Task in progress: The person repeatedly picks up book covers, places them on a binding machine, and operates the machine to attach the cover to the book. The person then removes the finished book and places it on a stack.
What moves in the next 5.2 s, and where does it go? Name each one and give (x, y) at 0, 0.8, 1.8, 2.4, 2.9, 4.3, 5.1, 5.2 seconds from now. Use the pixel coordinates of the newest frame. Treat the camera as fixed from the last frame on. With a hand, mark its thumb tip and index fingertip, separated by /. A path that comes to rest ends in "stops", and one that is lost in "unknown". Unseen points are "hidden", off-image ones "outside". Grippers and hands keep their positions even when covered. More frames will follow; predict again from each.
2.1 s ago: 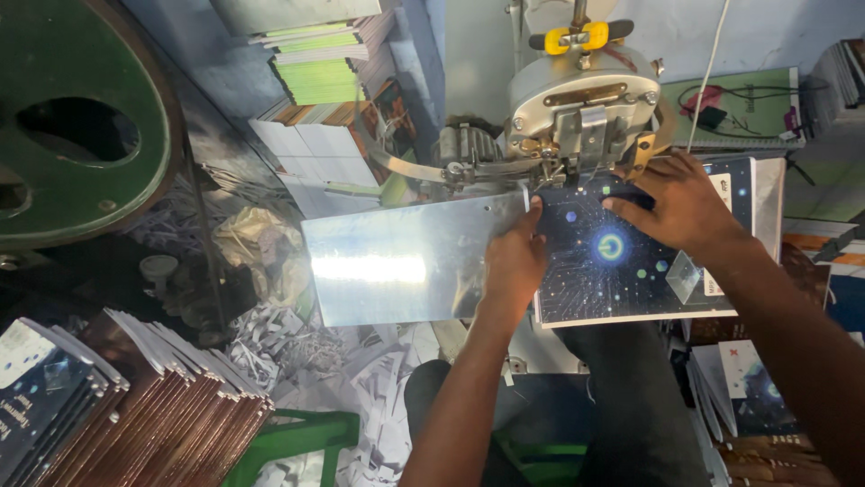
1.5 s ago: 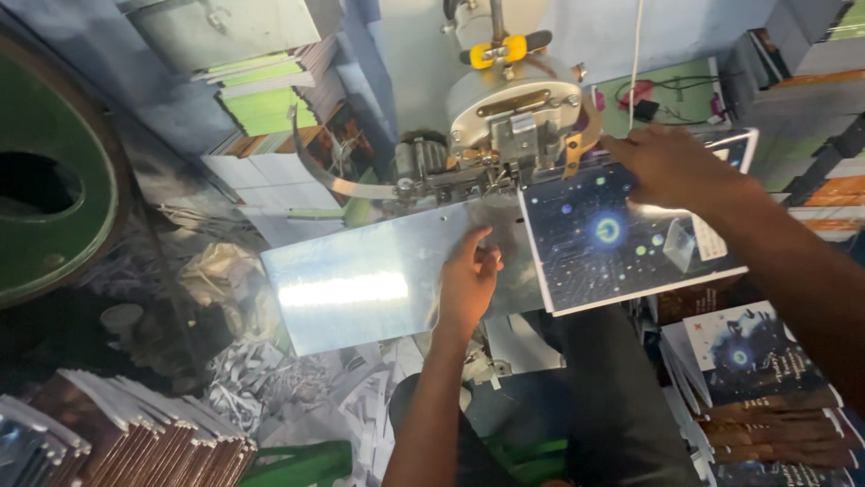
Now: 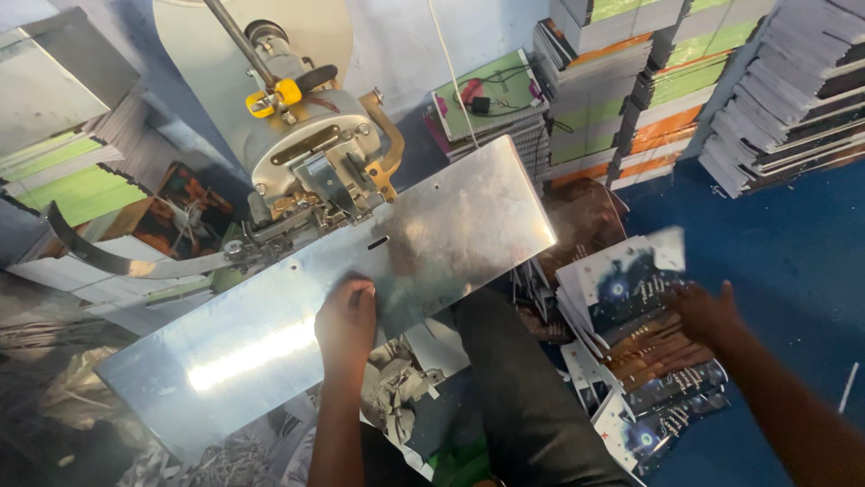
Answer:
left hand: (368, 288)/(366, 284) (372, 289)/(370, 284) (281, 336)/(263, 318) (123, 466)/(94, 453) outside outside outside outside
right hand: (687, 325)/(661, 296) (559, 227)/(554, 183) (305, 309)/(266, 291) (247, 321)/(219, 283) (240, 324)/(213, 284) outside (242, 396)/(224, 386) (255, 380)/(240, 366)

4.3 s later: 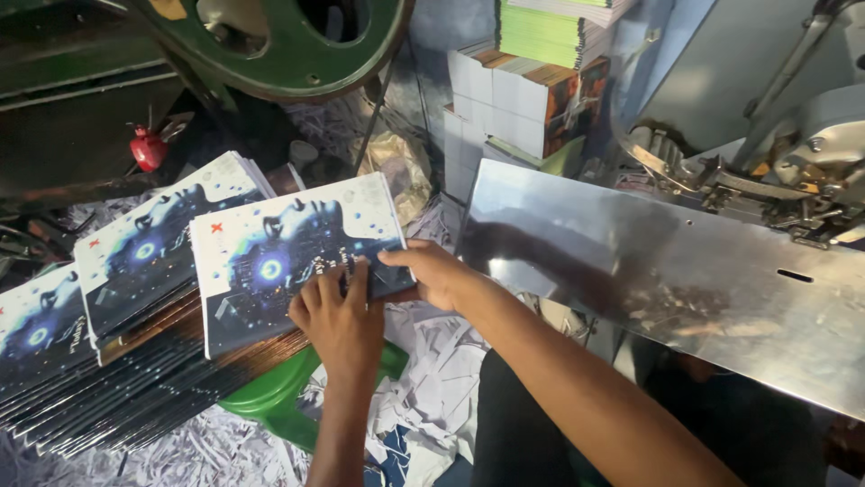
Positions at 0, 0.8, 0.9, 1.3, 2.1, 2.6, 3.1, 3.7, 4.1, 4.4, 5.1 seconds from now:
dark blue space-print notebook: (300, 262) (486, 256) (511, 252) (561, 246) (536, 258) (511, 240) (505, 223) (537, 225) (562, 236) (580, 246) (668, 270)
left hand: (369, 291)/(360, 256) (421, 238)/(402, 196) (444, 230)/(425, 187) (486, 221)/(464, 190) (437, 263)/(440, 264) (434, 293)/(434, 272) (381, 259)/(393, 232) (428, 167)/(436, 165) (479, 176)/(477, 175) (502, 182)/(489, 187) (570, 201)/(551, 204)
right hand: (382, 253)/(377, 255) (568, 280)/(555, 258) (587, 279)/(576, 256) (624, 282)/(615, 258) (618, 290)/(606, 267) (608, 273)/(594, 251) (587, 314)/(573, 294) (615, 221)/(596, 217) (644, 218)/(651, 251) (668, 217)/(689, 253) (766, 246)/(780, 274)

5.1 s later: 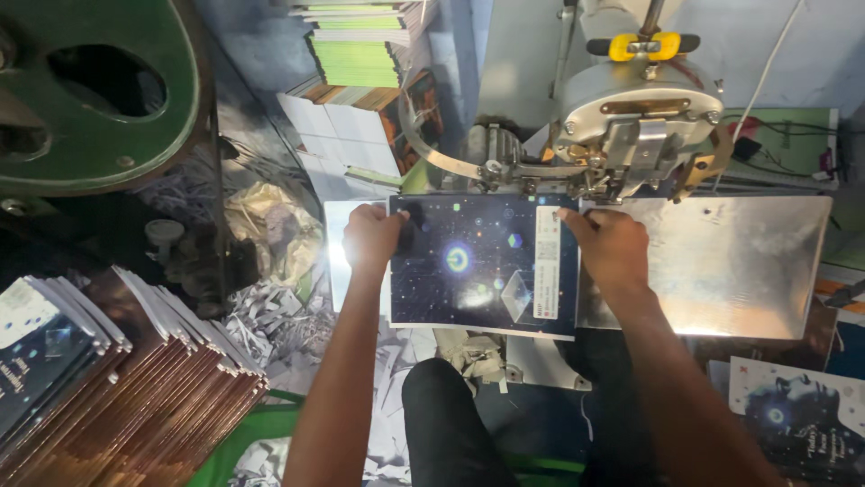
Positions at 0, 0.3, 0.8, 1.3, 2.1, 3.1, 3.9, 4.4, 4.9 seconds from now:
dark blue space-print notebook: (484, 262) (513, 264) (551, 263) (552, 265) (614, 269) (675, 268) (679, 281) (774, 283) outside
left hand: (406, 217)/(392, 223) (435, 215)/(418, 223) (470, 214)/(448, 217) (471, 214)/(444, 200) (521, 235)/(524, 209) (575, 247)/(579, 213) (580, 253)/(571, 218) (576, 266)/(558, 242) (577, 276)/(562, 249)
right hand: (560, 214)/(581, 233) (597, 215)/(613, 231) (636, 220)/(660, 203) (639, 227)/(643, 196) (706, 229)/(714, 204) (646, 231)/(652, 191) (687, 255)/(674, 208) (802, 254)/(783, 202) outside

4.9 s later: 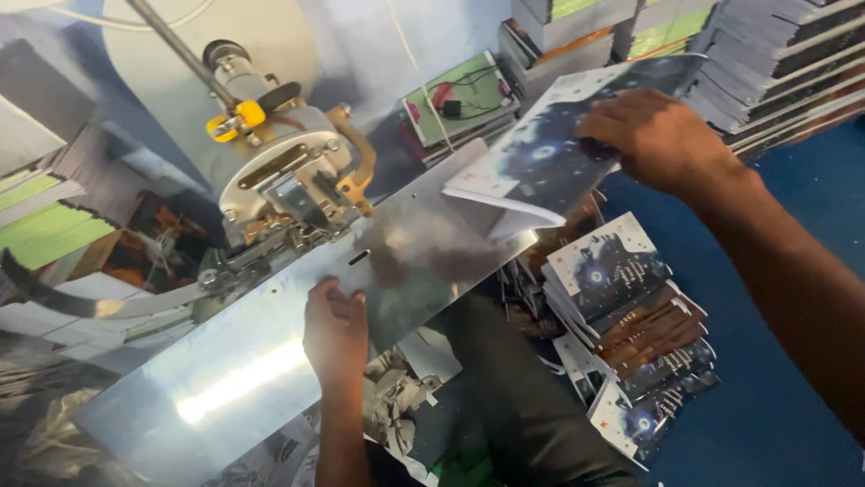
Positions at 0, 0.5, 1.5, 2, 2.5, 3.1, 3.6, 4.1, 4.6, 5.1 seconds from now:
dark blue space-print notebook: (574, 142) (643, 186) (581, 269) stops
left hand: (361, 299)/(336, 285) (360, 297)/(332, 284) (365, 301)/(337, 281) (331, 334)/(319, 333) (245, 406)/(243, 398) outside outside outside outside outside
right hand: (597, 142)/(581, 133) (656, 218)/(638, 194) (616, 217)/(606, 176) (473, 237)/(451, 200) (314, 338)/(274, 317) (215, 358)/(185, 315) (215, 367)/(180, 325) (213, 368)/(177, 323) (209, 365)/(176, 326) outside

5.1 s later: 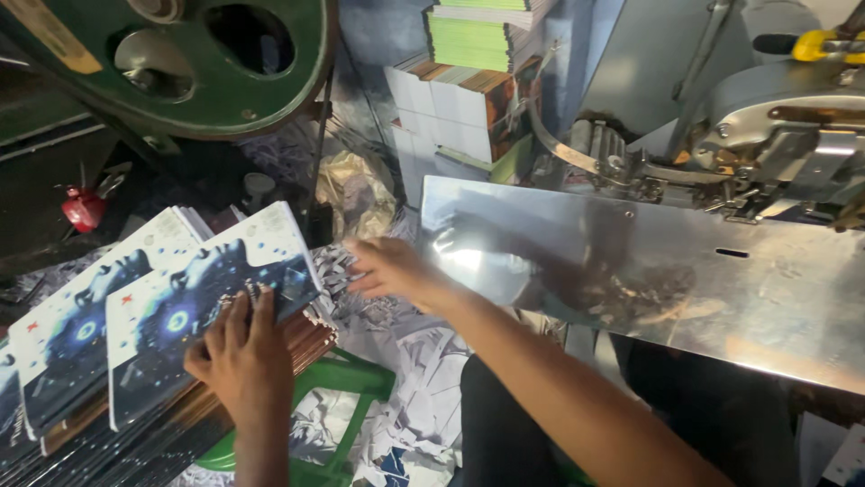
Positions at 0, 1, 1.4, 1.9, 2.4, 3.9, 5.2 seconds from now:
dark blue space-print notebook: (210, 311) (385, 307) (476, 288) (510, 274) (501, 272) (496, 236) (641, 266)
left hand: (270, 317)/(263, 294) (294, 275)/(283, 246) (357, 263)/(350, 229) (380, 257)/(367, 233) (403, 325)/(394, 295) (390, 191)/(398, 192) (540, 208)/(519, 213)
right hand: (355, 241)/(352, 252) (475, 296)/(458, 279) (537, 290)/(520, 271) (567, 289)/(551, 266) (563, 283)/(545, 263) (553, 211)/(548, 221) (723, 232)/(745, 261)

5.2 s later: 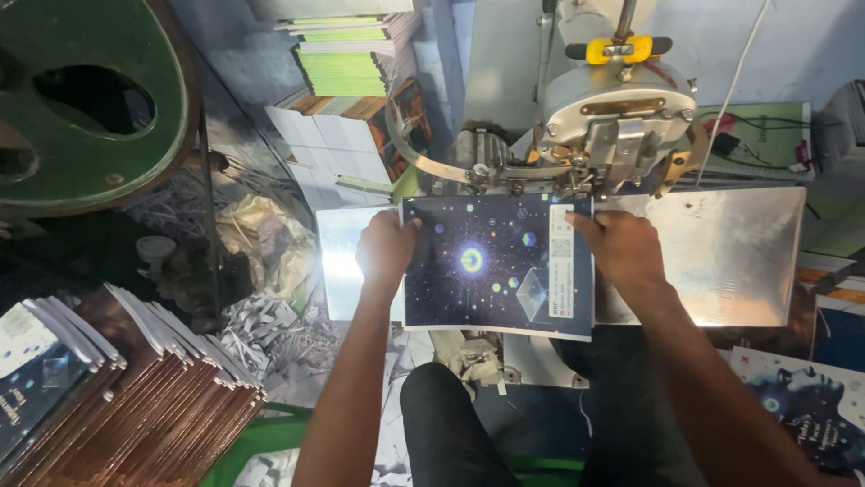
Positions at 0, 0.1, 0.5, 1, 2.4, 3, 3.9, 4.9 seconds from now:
dark blue space-print notebook: (497, 264) (505, 265) (531, 262) (537, 266) (605, 266) (652, 264) (674, 268) (780, 267)
left hand: (418, 222)/(402, 230) (426, 223)/(409, 231) (453, 222)/(438, 231) (457, 222)/(441, 231) (517, 241)/(513, 208) (549, 254)/(555, 211) (570, 256)/(573, 213) (564, 277)/(571, 242)
right hand: (570, 218)/(594, 239) (576, 219)/(602, 238) (607, 224)/(622, 192) (616, 229)/(623, 197) (677, 226)/(685, 188) (635, 224)/(636, 190) (651, 224)/(661, 203) (818, 230)/(826, 205)

